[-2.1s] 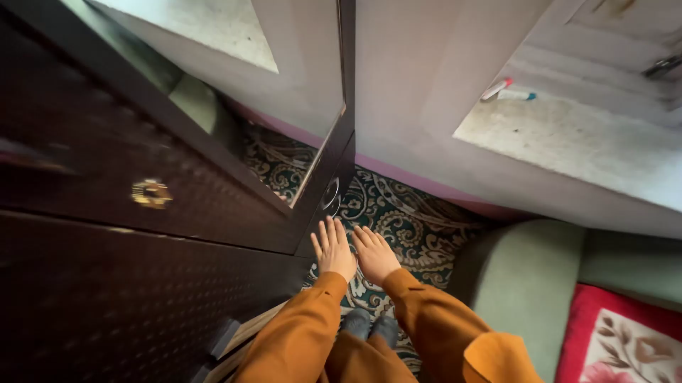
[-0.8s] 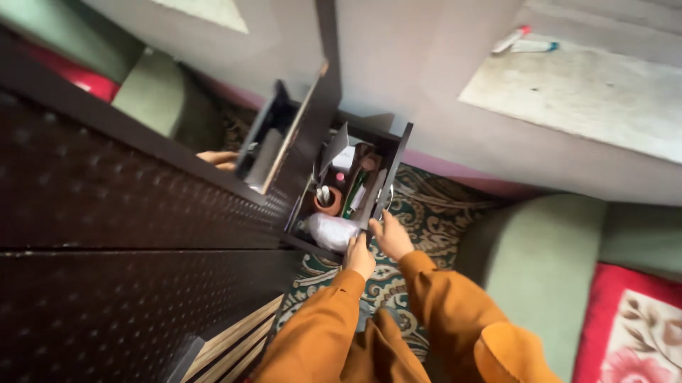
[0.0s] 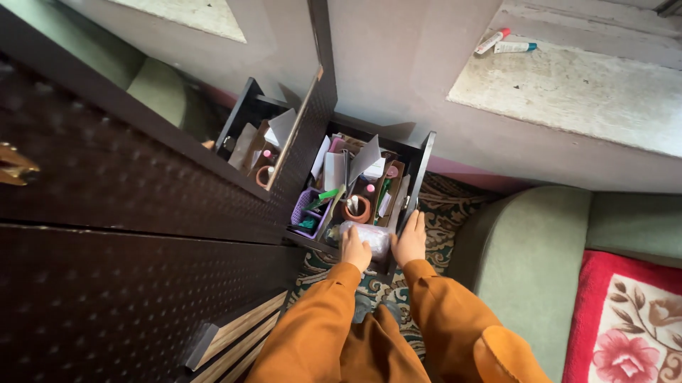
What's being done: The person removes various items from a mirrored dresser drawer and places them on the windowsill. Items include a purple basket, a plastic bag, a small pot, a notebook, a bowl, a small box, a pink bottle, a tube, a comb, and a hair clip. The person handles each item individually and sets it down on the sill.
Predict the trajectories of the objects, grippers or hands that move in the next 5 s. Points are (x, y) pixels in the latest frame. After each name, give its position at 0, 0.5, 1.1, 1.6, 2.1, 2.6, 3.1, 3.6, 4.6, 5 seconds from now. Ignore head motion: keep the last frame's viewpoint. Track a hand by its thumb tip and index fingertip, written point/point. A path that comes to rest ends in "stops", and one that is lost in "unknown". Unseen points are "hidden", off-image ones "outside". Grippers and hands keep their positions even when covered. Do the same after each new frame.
dark wooden drawer: (359, 197) (348, 182) stops
purple plastic basket: (310, 213) (308, 207) (306, 207) (318, 204) (338, 191) (401, 181) (517, 143) (567, 65) (546, 56) (533, 59)
left hand: (366, 243)/(354, 227) (320, 225)/(303, 210) (309, 221)/(299, 203) (316, 219)/(311, 200) (315, 206)/(314, 180) (370, 186)/(372, 156) (487, 130)/(501, 106) (537, 86)/(505, 69) (531, 76)/(508, 68) (477, 106)/(475, 106)
right hand: (391, 236)/(416, 210) (327, 221)/(326, 214) (316, 217)/(313, 212) (327, 218)/(320, 215) (354, 201)/(349, 188) (418, 188)/(427, 171) (531, 151)/(534, 156) (584, 74)/(583, 87) (549, 74)/(552, 94) (499, 89)/(498, 92)

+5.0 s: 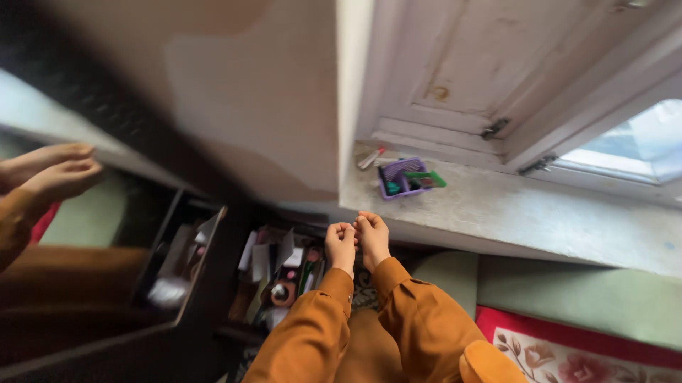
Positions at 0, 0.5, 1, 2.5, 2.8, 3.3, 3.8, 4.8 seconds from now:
pale pink plastic bag: (276, 317) (276, 317) (276, 317) (265, 263) (291, 246) (388, 248) (444, 222) (454, 186)
left hand: (351, 228)/(350, 228) (267, 287)/(266, 287) (239, 323)/(234, 319) (288, 264)/(264, 262) (306, 240)/(285, 240) (392, 248)/(369, 232) (445, 222)/(414, 211) (444, 196)/(441, 192)
right hand: (366, 215)/(369, 212) (273, 282)/(273, 276) (270, 312)/(272, 308) (276, 285)/(279, 264) (289, 286)/(299, 256) (400, 262)/(413, 253) (458, 228)/(471, 233) (467, 196)/(476, 197)

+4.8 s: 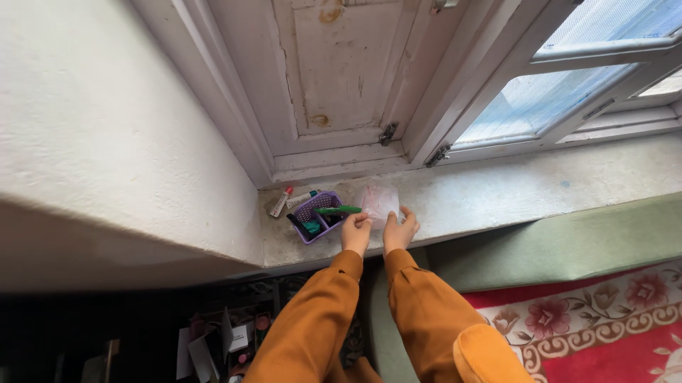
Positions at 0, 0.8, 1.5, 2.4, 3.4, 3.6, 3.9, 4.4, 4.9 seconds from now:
small terracotta pot: outside outside outside outside outside outside outside (298, 358) (295, 277)
left hand: (370, 220)/(367, 216) (306, 335)/(305, 328) outside outside outside outside outside/(258, 377) (308, 349)/(287, 337) (292, 288)/(280, 275)
right hand: (392, 213)/(401, 209) (320, 338)/(319, 328) outside outside/(223, 381) outside outside outside outside/(302, 346) (317, 276)/(322, 264)

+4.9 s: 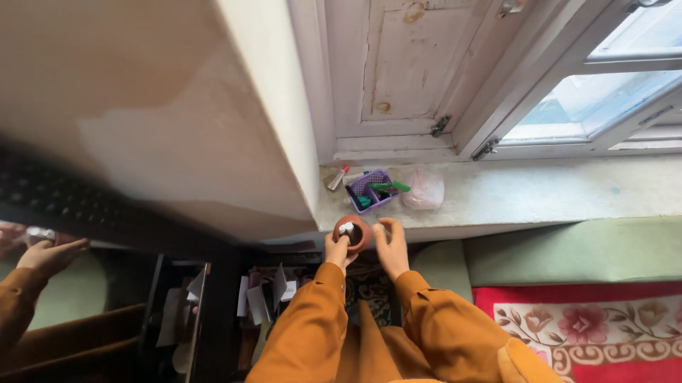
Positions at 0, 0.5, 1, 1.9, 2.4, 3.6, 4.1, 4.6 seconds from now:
purple plastic basket: (370, 191) (374, 182) (370, 163) stops
pale pink plastic bag: (423, 190) (423, 190) (423, 190) (422, 186) (414, 178) stops
small terracotta pot: (352, 233) (346, 211) (345, 197) (342, 190) (339, 185) stops
left hand: (349, 240)/(338, 231) (344, 216)/(332, 209) (345, 199)/(331, 198) (339, 185)/(321, 202) (409, 183)/(393, 185) (298, 280)/(295, 269) (254, 340)/(247, 334) (287, 359)/(282, 354)
right hand: (376, 226)/(380, 219) (377, 190)/(389, 192) (381, 168)/(387, 168) (405, 189)/(411, 184) (422, 179)/(434, 175) (310, 271)/(310, 256) (293, 329)/(298, 311) (322, 346)/(325, 332)

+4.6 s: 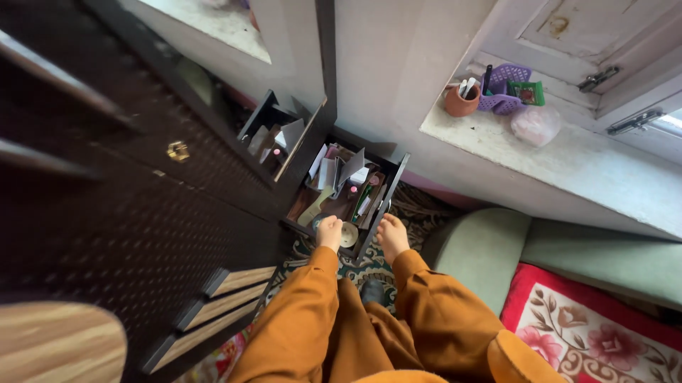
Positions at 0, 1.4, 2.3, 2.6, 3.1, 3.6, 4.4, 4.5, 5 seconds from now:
brown paper bag with handles: (365, 199) (367, 183) (416, 151) (453, 144) (525, 124) (581, 129) (555, 143) (557, 141) (572, 153)
left hand: (342, 220)/(336, 217) (345, 204)/(348, 203) (400, 186)/(394, 175) (452, 171)/(426, 164) (533, 155)/(498, 139) (573, 142)/(548, 143) (564, 119)/(551, 123) (565, 120)/(552, 122) (552, 107)/(551, 103)
right hand: (382, 220)/(385, 214) (362, 201)/(374, 197) (417, 188)/(423, 162) (455, 180)/(462, 158) (522, 156)/(522, 146) (576, 153)/(577, 151) (559, 156)/(566, 152) (560, 153)/(572, 151) (571, 103)/(568, 99)

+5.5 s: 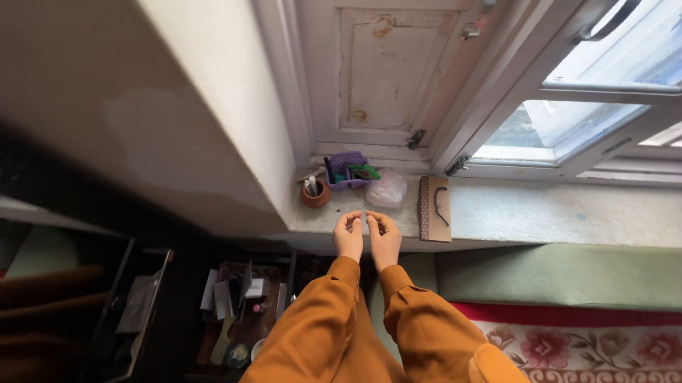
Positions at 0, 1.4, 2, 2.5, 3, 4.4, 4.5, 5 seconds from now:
small white bowl: (259, 350) (259, 350) (259, 350) (262, 359) (265, 359) (277, 309) (287, 308) (339, 264)
small round blue box: (238, 354) (238, 354) (238, 354) (242, 352) (246, 350) (233, 319) (246, 315) (301, 280)
left hand: (357, 221)/(360, 214) (199, 346)/(197, 333) (216, 356)/(214, 347) (241, 351)/(239, 336) (252, 345)/(254, 338) (246, 339)/(248, 303) (257, 335)/(260, 298) (316, 295)/(312, 260)
right hand: (371, 218)/(367, 213) (238, 326)/(235, 316) (257, 341)/(254, 340) (264, 343)/(258, 340) (263, 342)/(265, 344) (292, 303)/(289, 295) (301, 303)/(300, 294) (350, 269)/(350, 258)

